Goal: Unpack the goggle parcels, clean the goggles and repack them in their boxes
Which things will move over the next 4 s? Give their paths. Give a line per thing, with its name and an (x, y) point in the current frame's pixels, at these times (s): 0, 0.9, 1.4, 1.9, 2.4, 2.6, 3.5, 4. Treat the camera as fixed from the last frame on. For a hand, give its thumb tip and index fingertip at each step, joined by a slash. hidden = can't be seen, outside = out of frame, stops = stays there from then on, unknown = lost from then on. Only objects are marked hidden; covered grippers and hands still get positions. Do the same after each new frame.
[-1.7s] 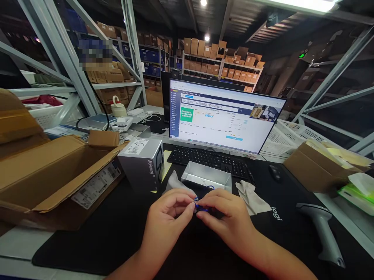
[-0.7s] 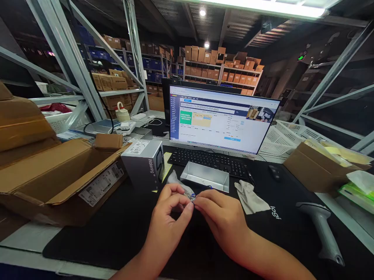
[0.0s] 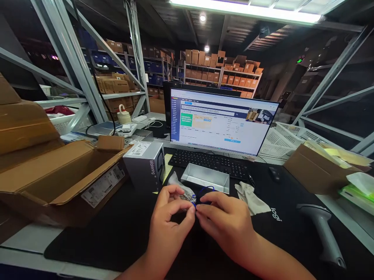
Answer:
grey pouch with blue drawstring: (179, 186) (180, 185) (184, 186) (185, 192) (182, 181) (180, 183) (174, 179) (174, 177)
left hand: (189, 206)/(193, 211) (194, 200)/(194, 209) (200, 201)/(206, 204) (212, 221)/(214, 226) (210, 194)/(216, 196) (218, 193)/(222, 197) (209, 182)/(213, 188) (208, 181)/(211, 189)
right hand: (203, 210)/(199, 211) (206, 213)/(204, 206) (209, 203)/(206, 202) (226, 185)/(226, 188) (217, 190)/(219, 187) (219, 193)/(223, 192) (214, 188)/(216, 187) (213, 184)/(214, 183)

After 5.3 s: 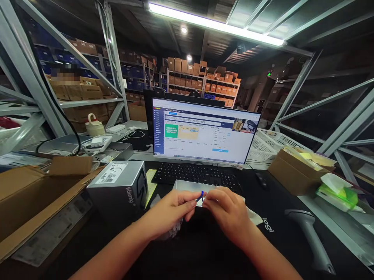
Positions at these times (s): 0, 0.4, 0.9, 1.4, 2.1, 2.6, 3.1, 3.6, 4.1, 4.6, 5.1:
grey pouch with blue drawstring: (164, 219) (155, 230) (154, 207) (163, 205) (172, 197) (181, 228) (178, 227) (178, 227) (178, 230) (180, 229) (182, 233)
left hand: (202, 200)/(205, 209) (192, 217)/(195, 215) (195, 211)/(195, 214) (200, 207)/(204, 203) (200, 203)/(200, 207) (205, 206)/(200, 211) (204, 200)/(198, 207) (204, 201)/(198, 207) (201, 199)/(203, 200) (204, 199)/(196, 207) (202, 197)/(194, 208)
right hand: (207, 201)/(202, 203) (197, 215)/(192, 217) (197, 207)/(199, 212) (203, 199)/(205, 203) (210, 214)/(204, 191) (205, 209)/(206, 205) (201, 210)/(203, 209) (202, 209)/(200, 208) (209, 198)/(204, 200) (213, 193)/(210, 196) (223, 188)/(222, 194)

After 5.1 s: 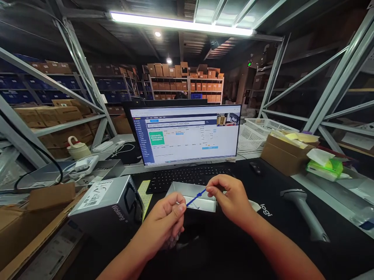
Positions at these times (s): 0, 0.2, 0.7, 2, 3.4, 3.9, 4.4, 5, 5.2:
grey pouch with blue drawstring: (171, 242) (171, 243) (173, 239) (172, 247) (170, 206) (178, 224) (170, 244) (143, 216) (138, 252)
left hand: (187, 201)/(184, 213) (185, 197)/(182, 207) (187, 200)/(182, 214) (191, 210)/(183, 225) (162, 219)/(169, 194) (177, 230)/(181, 196) (178, 239)/(153, 193) outside/(166, 274) outside
right hand: (209, 187)/(208, 193) (208, 186)/(208, 191) (211, 193)/(212, 199) (206, 206)/(207, 212) (220, 175)/(221, 167) (205, 217)/(166, 216) (186, 244)/(141, 210) (145, 228)/(149, 209) (139, 260)/(140, 220)

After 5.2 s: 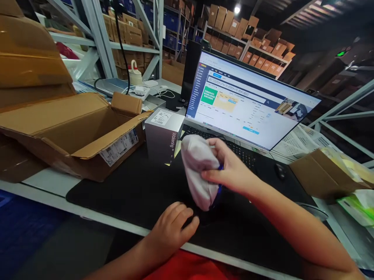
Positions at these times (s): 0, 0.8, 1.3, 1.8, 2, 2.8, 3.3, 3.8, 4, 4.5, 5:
grey pouch with blue drawstring: (200, 170) (192, 202) (209, 196) (197, 197) (205, 197) hidden hidden hidden hidden (217, 172) hidden
black Wakening zip case: (205, 216) (193, 212) (207, 189) (206, 194) (207, 207) (207, 195) (208, 203) (207, 205) (212, 191) (209, 175) (224, 197)
left hand: (187, 221)/(198, 221) (182, 218)/(183, 210) (184, 219)/(193, 205) (185, 217)/(187, 209) (184, 210)/(192, 203) (190, 204)/(207, 175) (186, 208)/(206, 185) (183, 199)/(196, 185) (187, 190)/(183, 155) (200, 204)/(197, 164) (184, 205)/(215, 176)
right hand: (202, 175)/(203, 151) (205, 209)/(189, 192) (189, 211)/(185, 202) (206, 217)/(202, 202) (218, 231)/(219, 181) (224, 212)/(219, 199) (230, 207)/(233, 219) (195, 181)/(203, 193) (202, 169)/(203, 182) (220, 196)/(216, 211) (257, 161)/(252, 176)

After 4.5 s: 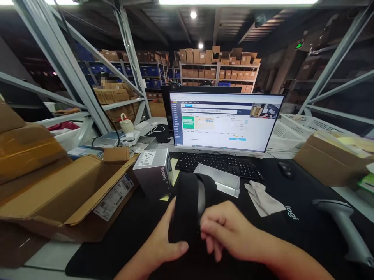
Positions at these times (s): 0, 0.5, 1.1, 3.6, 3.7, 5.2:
black Wakening zip case: (191, 206) (212, 225) (240, 168) hidden hidden (228, 226)
silver inner box tray: (219, 180) (219, 180) (219, 180) (208, 215) (208, 215) (209, 184)
left hand: (186, 242)/(186, 193) (184, 244)/(203, 203) (210, 191)/(212, 161) (199, 227)/(223, 199) (200, 227)/(223, 199) (222, 263)/(219, 204)
right hand: (199, 227)/(206, 244) (231, 177)/(236, 192) (252, 170)/(263, 142) unknown

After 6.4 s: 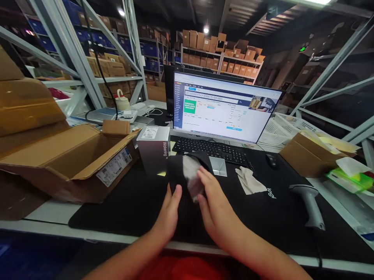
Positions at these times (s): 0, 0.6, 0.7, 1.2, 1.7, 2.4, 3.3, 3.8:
grey pouch with blue drawstring: (192, 176) (195, 189) (198, 188) (195, 198) (188, 187) (183, 188) (186, 180) (186, 181)
black Wakening zip case: (182, 183) (183, 198) (182, 196) (188, 208) (181, 192) stops
left hand: (176, 184)/(181, 177) (181, 210)/(185, 198) (181, 209)/(186, 197) (204, 247)/(183, 196) (187, 206)/(179, 188) (190, 210)/(176, 191) (186, 212)/(171, 198) (189, 212)/(171, 196)
right hand: (204, 199)/(199, 174) (200, 196)/(196, 173) (208, 196)/(202, 173) (207, 208)/(191, 182) (189, 194)/(181, 177) (184, 196)/(180, 186) (185, 190)/(180, 176) (183, 187)/(181, 178)

